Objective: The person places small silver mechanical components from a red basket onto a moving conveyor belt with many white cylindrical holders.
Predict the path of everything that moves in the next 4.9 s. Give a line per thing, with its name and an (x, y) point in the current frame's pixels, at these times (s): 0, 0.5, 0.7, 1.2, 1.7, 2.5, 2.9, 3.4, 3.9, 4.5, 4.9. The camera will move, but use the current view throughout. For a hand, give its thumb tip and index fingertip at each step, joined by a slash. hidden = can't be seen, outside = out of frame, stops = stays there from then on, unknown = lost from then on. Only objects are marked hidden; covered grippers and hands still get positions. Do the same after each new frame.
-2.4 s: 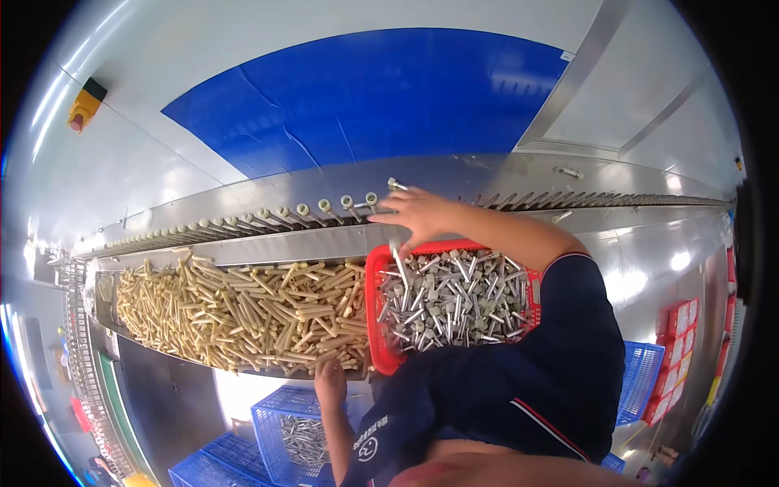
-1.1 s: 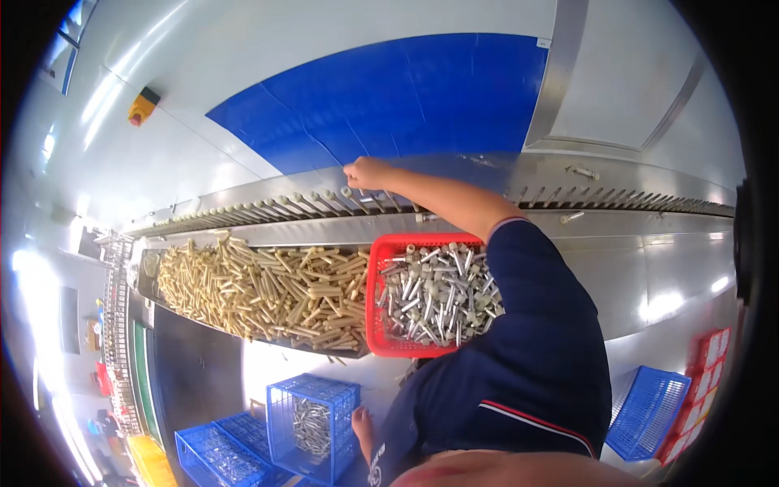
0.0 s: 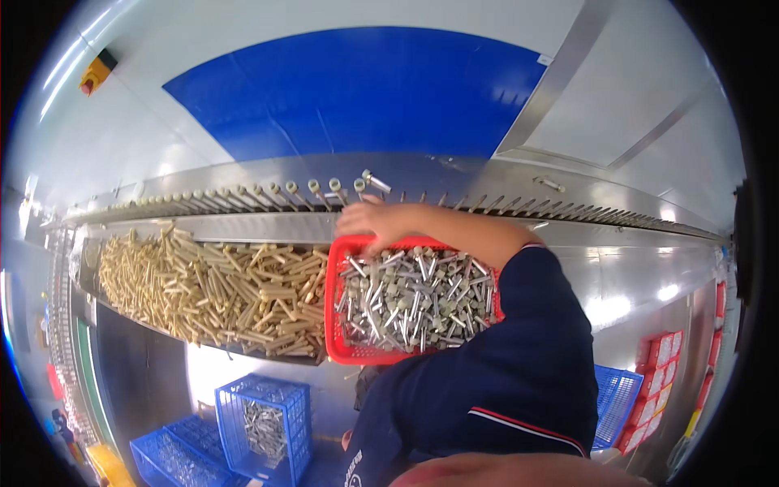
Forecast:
silver component with pale cap: hidden hidden hidden hidden hidden hidden (383, 189) (439, 194) hidden hidden hidden
left hand: (352, 426)/(351, 424) (343, 414)/(342, 410) (343, 411)/(342, 407) (340, 406)/(341, 402) (345, 407)/(346, 404) (338, 403)/(340, 400) (328, 358)/(327, 354) (428, 199)/(421, 192) (393, 277)/(393, 244) (413, 252)/(418, 233) (367, 201)/(368, 186)
right hand: (358, 250)/(339, 223) (359, 217)/(368, 208) (367, 229)/(354, 189) (373, 258)/(357, 229) (373, 237)/(377, 213) (349, 201)/(353, 174) (392, 204)/(395, 182) (439, 203)/(439, 189) (456, 258)/(450, 229) (454, 230)/(456, 217) (388, 207)/(398, 196)

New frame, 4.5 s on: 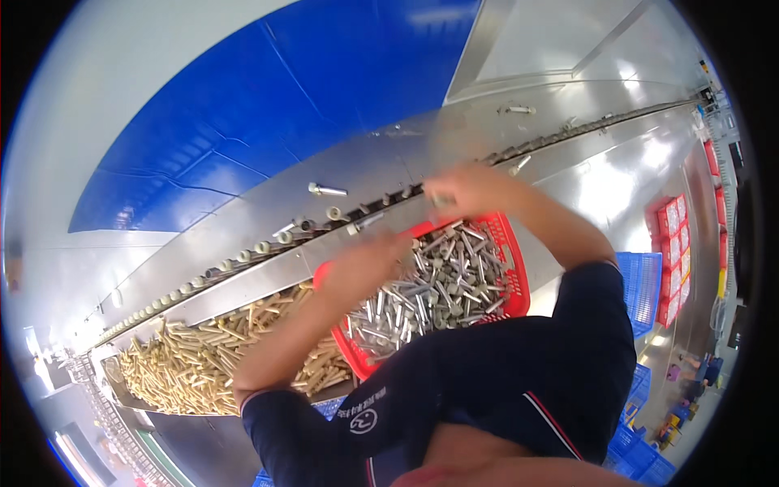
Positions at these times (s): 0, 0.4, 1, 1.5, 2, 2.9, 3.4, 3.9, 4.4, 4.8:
silver component with pale cap: hidden hidden (341, 208) (356, 172) hidden hidden hidden hidden hidden hidden
silver component with pale cap: hidden hidden hidden hidden hidden hidden hidden (316, 225) (337, 172) hidden
left hand: (401, 271)/(398, 247) (329, 221)/(323, 206) (339, 284)/(323, 259) (306, 213)/(294, 212) (294, 249)/(283, 218) (291, 245)/(285, 232) (311, 221)/(307, 224) (305, 267)/(294, 237) (311, 246)/(307, 232) (277, 254)/(264, 230)
right hand: (437, 225)/(435, 206) (354, 217)/(359, 197) (415, 270)/(393, 237) (358, 190)/(382, 167) (345, 241)/(321, 210) (333, 247)/(308, 214) (411, 200)/(420, 183) (386, 237)/(375, 203) (340, 188)/(348, 175) (330, 256)/(312, 227)

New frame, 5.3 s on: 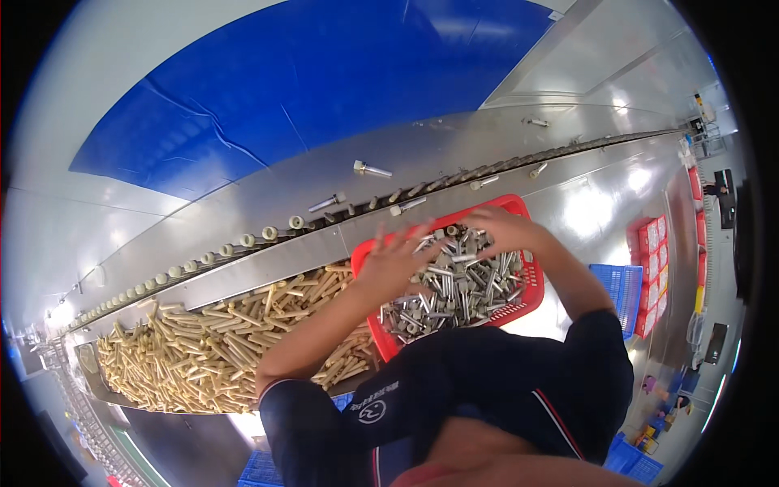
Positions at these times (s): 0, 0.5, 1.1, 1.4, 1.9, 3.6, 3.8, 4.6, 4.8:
red plastic basket: (450, 278) (450, 278) (450, 278) (450, 278) (476, 262) (506, 257) (504, 257) stops
left hand: (419, 266)/(421, 236) (324, 215)/(314, 206) (315, 227)/(302, 205) (354, 206)/(342, 193) (409, 264)/(402, 252) (435, 276)/(420, 283) (431, 285)/(417, 290) (416, 277)/(414, 275) (429, 290)/(421, 281)
right hand: (472, 248)/(463, 219) (331, 219)/(323, 190) (361, 227)/(348, 197) (401, 174)/(406, 166) (538, 230)/(546, 218) (569, 215)/(566, 222) (569, 220)/(567, 226) (560, 225)/(559, 232) (560, 224)/(558, 230)

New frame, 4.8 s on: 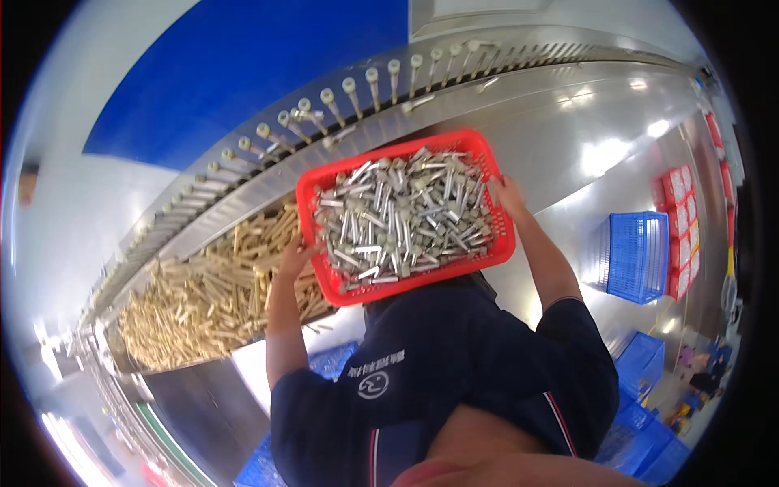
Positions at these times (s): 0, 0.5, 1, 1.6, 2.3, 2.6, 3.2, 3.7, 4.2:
silver component with pale cap: hidden hidden hidden hidden hidden hidden hidden (326, 101) (384, 77)
left hand: (312, 245)/(310, 237) (319, 258)/(308, 235) (319, 263)/(307, 246) (452, 80)/(450, 65) (420, 114)/(414, 105) (383, 105)/(375, 84) (357, 133)/(348, 103) (370, 160)/(367, 136) (337, 113)/(341, 101)
right hand: (491, 173)/(494, 183) (486, 171)/(492, 176) (486, 151)/(494, 143) (476, 145)/(473, 132) (472, 109)/(470, 99) (418, 110)/(408, 77) (423, 134)/(407, 95) (436, 164)/(418, 141) (380, 105)/(376, 90)

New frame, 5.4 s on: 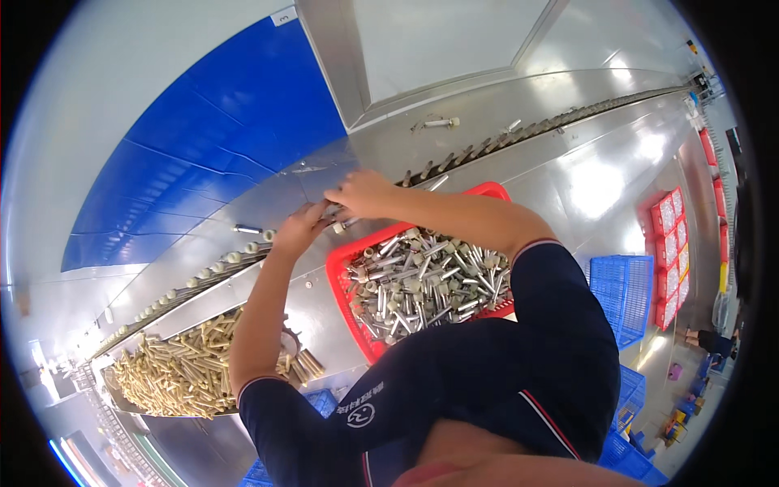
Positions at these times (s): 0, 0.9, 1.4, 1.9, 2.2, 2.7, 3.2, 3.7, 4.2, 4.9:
silver component with pale cap: hidden hidden hidden (355, 193) (349, 166) stops
silver component with pale cap: hidden hidden hidden hidden hidden (295, 216) (334, 203) (370, 189) (370, 189) hidden
left hand: (330, 221)/(323, 203) (296, 219)/(289, 211) (298, 232)/(289, 218) (333, 267)/(317, 237) (294, 216)/(287, 210) (287, 247)/(276, 231) (346, 292)/(342, 282) (338, 312)/(330, 300) (346, 309)/(339, 308) (365, 253)/(362, 238)
right hand: (348, 218)/(340, 195) (332, 206)/(340, 188) (318, 240)/(298, 215) (338, 205)/(335, 182) (372, 256)/(362, 238) (294, 231)/(286, 205) (325, 214)/(330, 202) (397, 271)/(390, 265) (520, 229)/(530, 217) (453, 173)/(445, 177)

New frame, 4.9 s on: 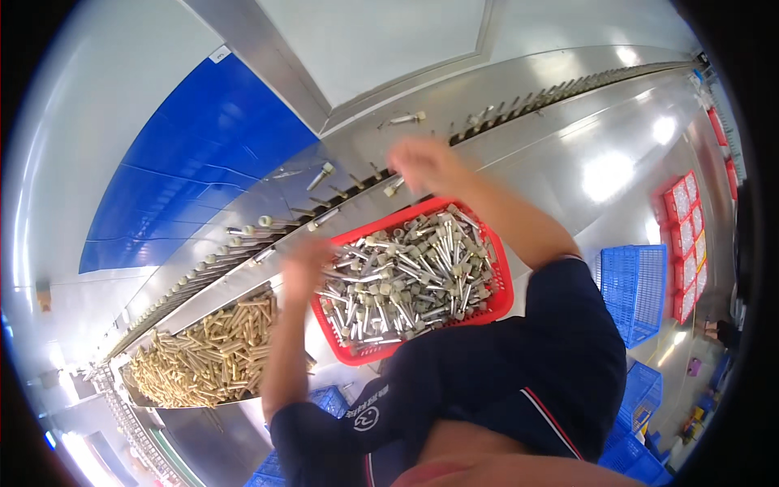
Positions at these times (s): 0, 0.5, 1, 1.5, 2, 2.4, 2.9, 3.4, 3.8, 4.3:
red plastic basket: (409, 278) (409, 278) (409, 278) (411, 273) (359, 351) (303, 449) (330, 439) (321, 446) (331, 449) (292, 448)
left hand: (330, 251)/(326, 237) (288, 219)/(283, 200) (350, 279)/(354, 246) (342, 316)/(346, 321) (326, 410)/(331, 409) (315, 483)/(324, 480) (346, 475)/(357, 476) (333, 478)/(336, 481) outside (303, 482)/(306, 484)
right hand: (394, 169)/(392, 173) (296, 216)/(296, 203) (378, 257)/(358, 233) (493, 220)/(495, 218) (424, 248)/(429, 240) (277, 388)/(281, 379) (296, 411)/(298, 405) (288, 407)/(289, 402) (299, 407)/(302, 402) (275, 415)/(275, 410)

